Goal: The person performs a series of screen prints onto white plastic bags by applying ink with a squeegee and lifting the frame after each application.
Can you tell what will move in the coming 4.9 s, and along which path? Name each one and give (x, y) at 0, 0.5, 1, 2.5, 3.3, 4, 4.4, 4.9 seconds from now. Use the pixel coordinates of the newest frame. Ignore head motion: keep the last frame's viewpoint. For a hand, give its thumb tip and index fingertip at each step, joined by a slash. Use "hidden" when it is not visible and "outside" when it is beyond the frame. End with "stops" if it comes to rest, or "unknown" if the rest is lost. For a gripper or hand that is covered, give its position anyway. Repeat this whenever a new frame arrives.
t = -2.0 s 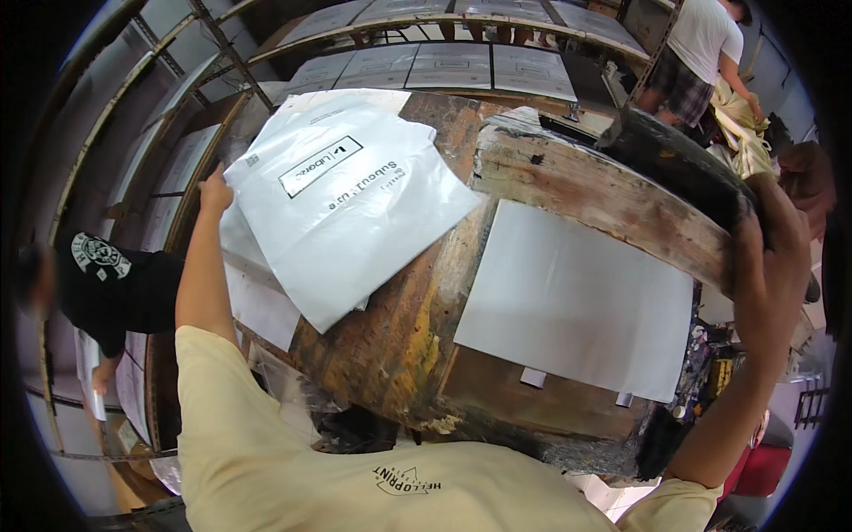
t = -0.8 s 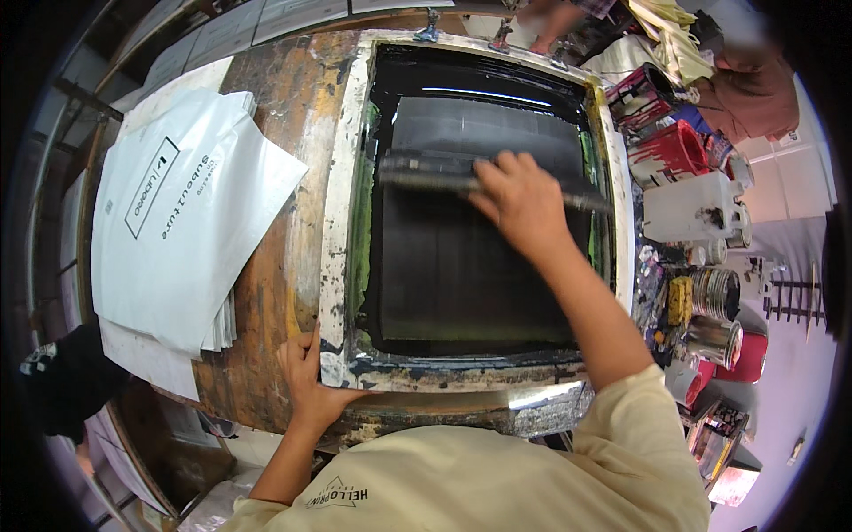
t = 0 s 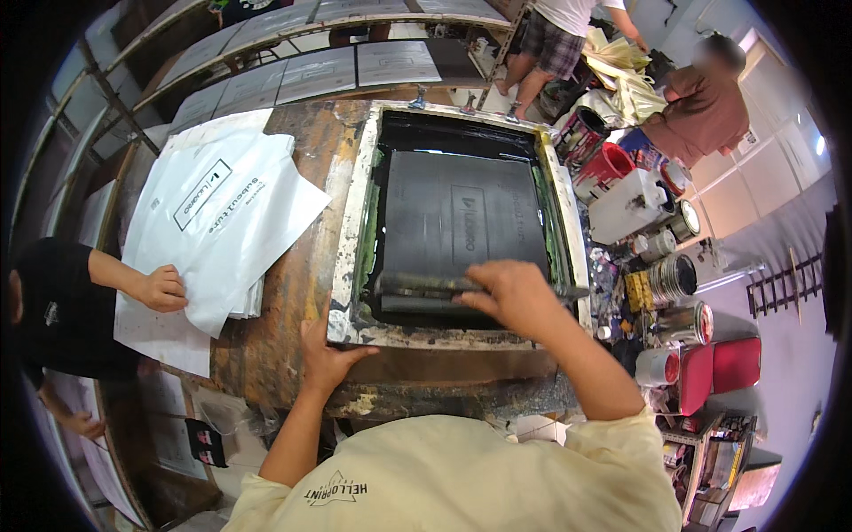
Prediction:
wooden screen printing frame: (459, 226) (467, 187) (410, 117) (466, 158) (503, 241) (494, 242) (477, 233) (442, 221)
ink-stained squeegee: (482, 289) (526, 194) (499, 66) (537, 165) (493, 314) stops
white plastic bag: (459, 267) (459, 267) (468, 249) (240, 232) stops
small black rag: hidden hidden hidden hidden (627, 357) (625, 355) (699, 308) (456, 247)
left hand: (378, 352)/(329, 292) (391, 304)/(336, 243) (431, 334)/(385, 285) (241, 221)/(208, 174) (406, 314)/(407, 274) (419, 324)/(411, 287) (424, 344)/(431, 302) (436, 324)/(452, 311)
right hand: (461, 301)/(476, 283) (521, 214)/(538, 183) (534, 81)/(543, 40) (524, 166)/(553, 142) (624, 384)/(630, 375) (630, 362)/(637, 355) (708, 325)/(715, 305) (484, 237)/(462, 226)

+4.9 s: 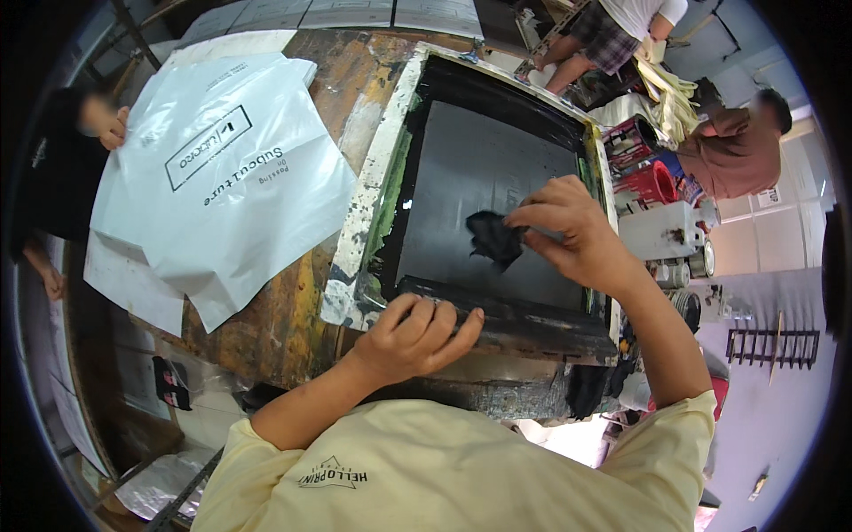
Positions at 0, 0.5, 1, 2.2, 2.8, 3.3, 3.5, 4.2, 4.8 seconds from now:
wooden screen printing frame: (486, 206) (471, 199) (468, 199) (479, 192) (478, 191) (534, 233) (548, 247) (558, 245) (544, 216)
ink-stained squeegee: (506, 319) (506, 319) (506, 319) (506, 319) (506, 319) (506, 319) (506, 319) (542, 289) (548, 294)
small black rag: (495, 239) (445, 234) (443, 235) (453, 218) (465, 126) (630, 227) (685, 362) (615, 374) (615, 374)
large black cloth: (590, 388) (590, 388) (590, 388) (590, 388) (590, 388) (590, 388) (590, 388) (581, 374) (455, 337)
left hand: (454, 320)/(478, 312) (459, 327)/(482, 315) (463, 327)/(485, 315) (458, 334)/(482, 321) (456, 332)/(482, 320) (458, 327)/(468, 297) (466, 327)/(467, 280) (435, 300)/(481, 254) (467, 318)/(504, 263)
right hand: (531, 238)/(513, 221) (451, 222)/(450, 215) (464, 257)/(446, 245) (475, 216)/(455, 209) (474, 132)/(462, 128) (645, 253)/(642, 231) (682, 370)/(694, 352) (566, 401)/(580, 369) (464, 310)/(454, 296)

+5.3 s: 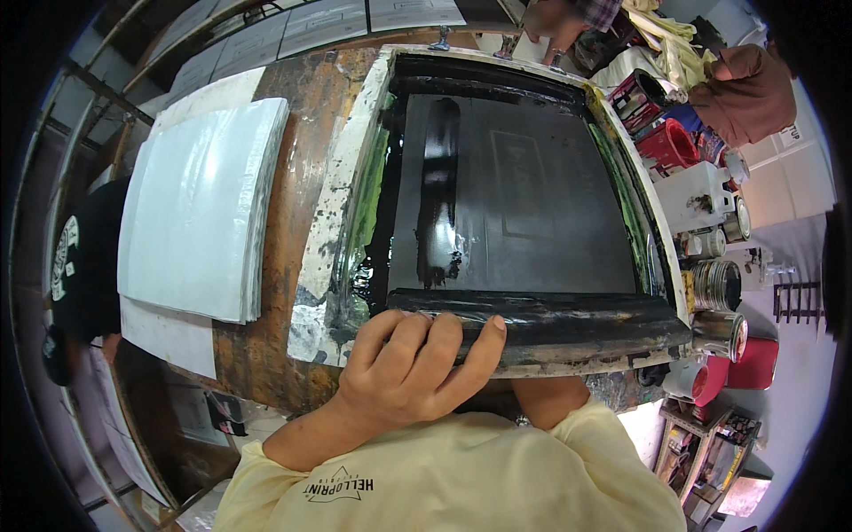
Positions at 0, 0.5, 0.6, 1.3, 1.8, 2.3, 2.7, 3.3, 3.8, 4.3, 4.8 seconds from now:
wooden screen printing frame: (493, 206) (484, 206) (483, 207) (496, 181) (496, 181) (500, 183) (496, 182) (496, 189) (541, 218) (595, 251) (606, 256)
ink-stained squeegee: (539, 317) (538, 323) (537, 320) (553, 315) (554, 313) (552, 312) (551, 312) (545, 315) (572, 313) (591, 243) (597, 231)
large black cloth: hidden hidden hidden hidden hidden hidden hidden hidden (495, 372) (620, 369) (606, 370)
left hand: (465, 336)/(493, 320) (464, 339)/(491, 324) (464, 339)/(492, 324) (476, 335)/(511, 316) (480, 335)/(511, 312) (480, 333)/(510, 309) (482, 331)/(512, 312) (474, 336)/(505, 317) (488, 350)/(484, 299) (477, 325)/(483, 241) (482, 321)/(492, 230)
right hand: (466, 262)/(471, 246) (439, 216)/(445, 186) (440, 208)/(445, 179) (445, 126)/(452, 105) (448, 117)/(455, 96) (449, 114)/(455, 92) (454, 119)/(460, 98) (470, 168)/(475, 147) (507, 317)/(500, 294) (610, 388)/(622, 374) (610, 382)/(615, 371)

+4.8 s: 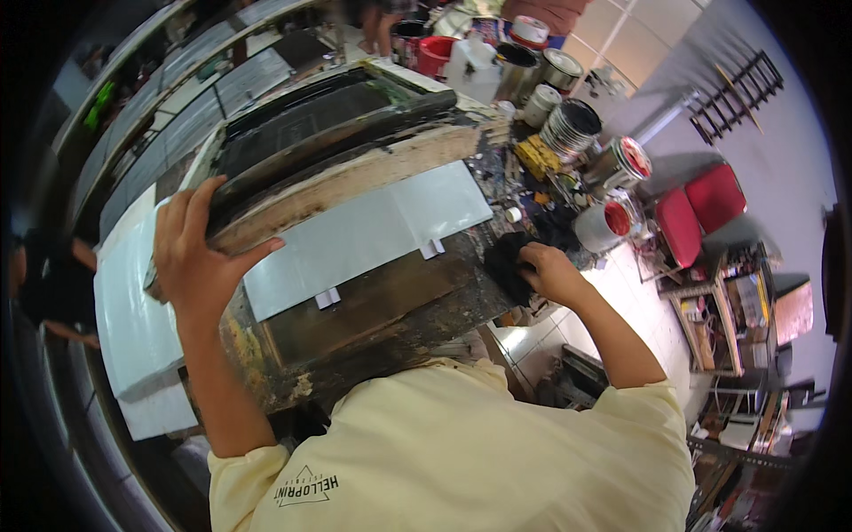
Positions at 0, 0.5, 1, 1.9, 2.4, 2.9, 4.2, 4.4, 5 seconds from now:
wooden screen printing frame: (326, 153) (269, 159) (282, 185) (321, 201) (320, 197) (324, 194) (320, 194) (297, 200) (194, 136)
ink-stained squeegee: (333, 146) (291, 127) (328, 210) (312, 138) (353, 262) (348, 249) (351, 256) (336, 248) (205, 79)
left hand: (273, 243)/(218, 181) (267, 220)/(200, 124) (254, 319)/(207, 281) (309, 346)/(251, 308) (302, 334)/(255, 306) (306, 344)/(263, 320) (303, 336)/(246, 308) (276, 318)/(233, 298) (337, 327)/(279, 304)
right hand: (523, 274)/(521, 262) (245, 148)/(259, 109) (319, 231)/(309, 192) (293, 156)/(299, 140) (340, 284)/(335, 258) (346, 274)/(325, 246) (335, 271)/(335, 249) (319, 262)/(324, 237) (186, 92)/(235, 70)

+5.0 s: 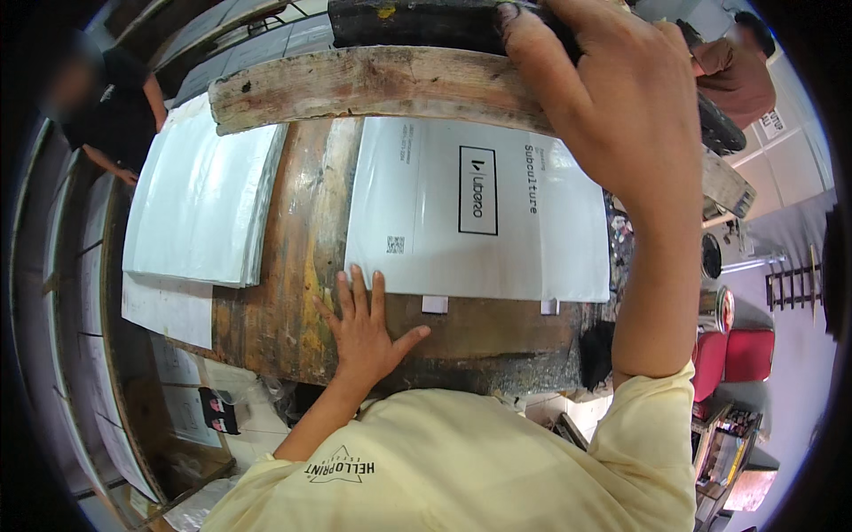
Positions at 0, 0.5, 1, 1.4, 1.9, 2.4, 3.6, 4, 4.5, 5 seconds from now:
wooden screen printing frame: (473, 82) (474, 18) (439, 59) (448, 77) (471, 196) (469, 195) (484, 195) (483, 152) (458, 59) (455, 56)
ink-stained squeegee: (546, 33) outside (527, 10) (534, 22) (493, 283) (478, 197) (495, 276) (533, 114) (489, 12) (527, 8)
white plastic bag: (479, 209) (495, 172) (346, 201) (240, 212) (212, 202) (212, 202) (212, 202) (212, 202) hidden hidden
white plastic bag: hidden hidden (477, 218) (477, 218) (477, 218) (477, 218) (477, 218) (477, 218) (477, 218) (440, 204)
left hand: (422, 330)/(371, 276) (399, 239)/(384, 218) (191, 212)/(185, 188) (128, 206)/(119, 188) (374, 309)/(341, 255) (374, 335)/(339, 289) (367, 299)/(330, 259) (393, 279)/(335, 218) (426, 310)/(381, 258) (285, 229)/(274, 209)
right hand: (526, 29)/(573, 55) outside/(566, 11) (529, 10)/outside (533, 30)/outside (465, 295)/(480, 268) (455, 214)/(459, 187) (457, 281)/(479, 261) (506, 107)/(534, 89) (521, 13)/(557, 27) (522, 19)/(548, 5)

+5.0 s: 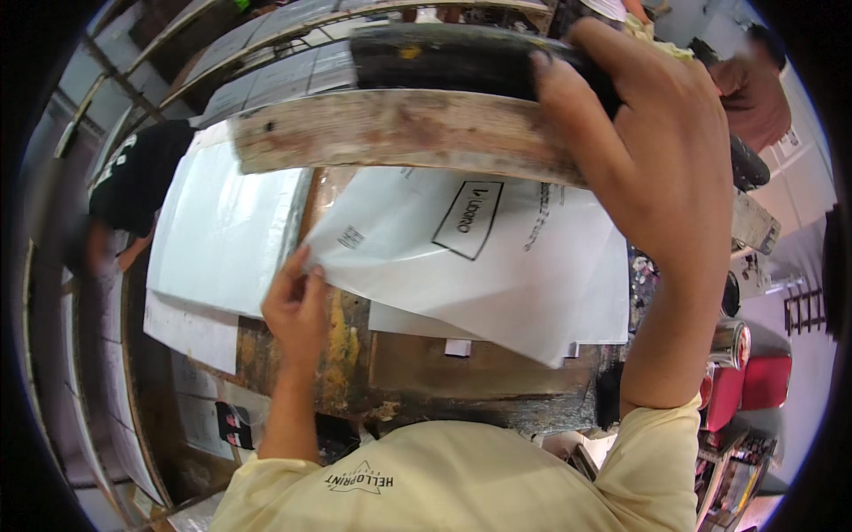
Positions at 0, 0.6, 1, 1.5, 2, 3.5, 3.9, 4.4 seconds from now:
wooden screen printing frame: (486, 126) (483, 152) (496, 240) (494, 235) (495, 239) (472, 164) (483, 120) (479, 128)
ink-stained squeegee: (559, 73) (565, 116) (515, 322) (501, 250) (509, 132) (530, 114) (534, 76) (565, 74)
white plastic bag: (466, 246) (275, 245) (270, 231) (270, 231) (270, 231) hidden hidden hidden
white plastic bag: (599, 303) (599, 303) (599, 303) (599, 303) (599, 303) (599, 303) (513, 246) (456, 252)
left hand: (313, 270)/(303, 249) (178, 205)/(161, 178) (404, 351)/(367, 288) (397, 372)/(365, 318) (402, 377)/(352, 317) (449, 372)/(398, 316) (439, 318)/(422, 285) (293, 246)/(292, 231)
right hand: (555, 89)/(579, 66) (549, 126)/(587, 79) (492, 336)/(501, 302) (484, 265)/(488, 240) (478, 139)/(492, 129) (545, 88)/(582, 123) (557, 61)/(594, 89) (556, 78)/(590, 60)

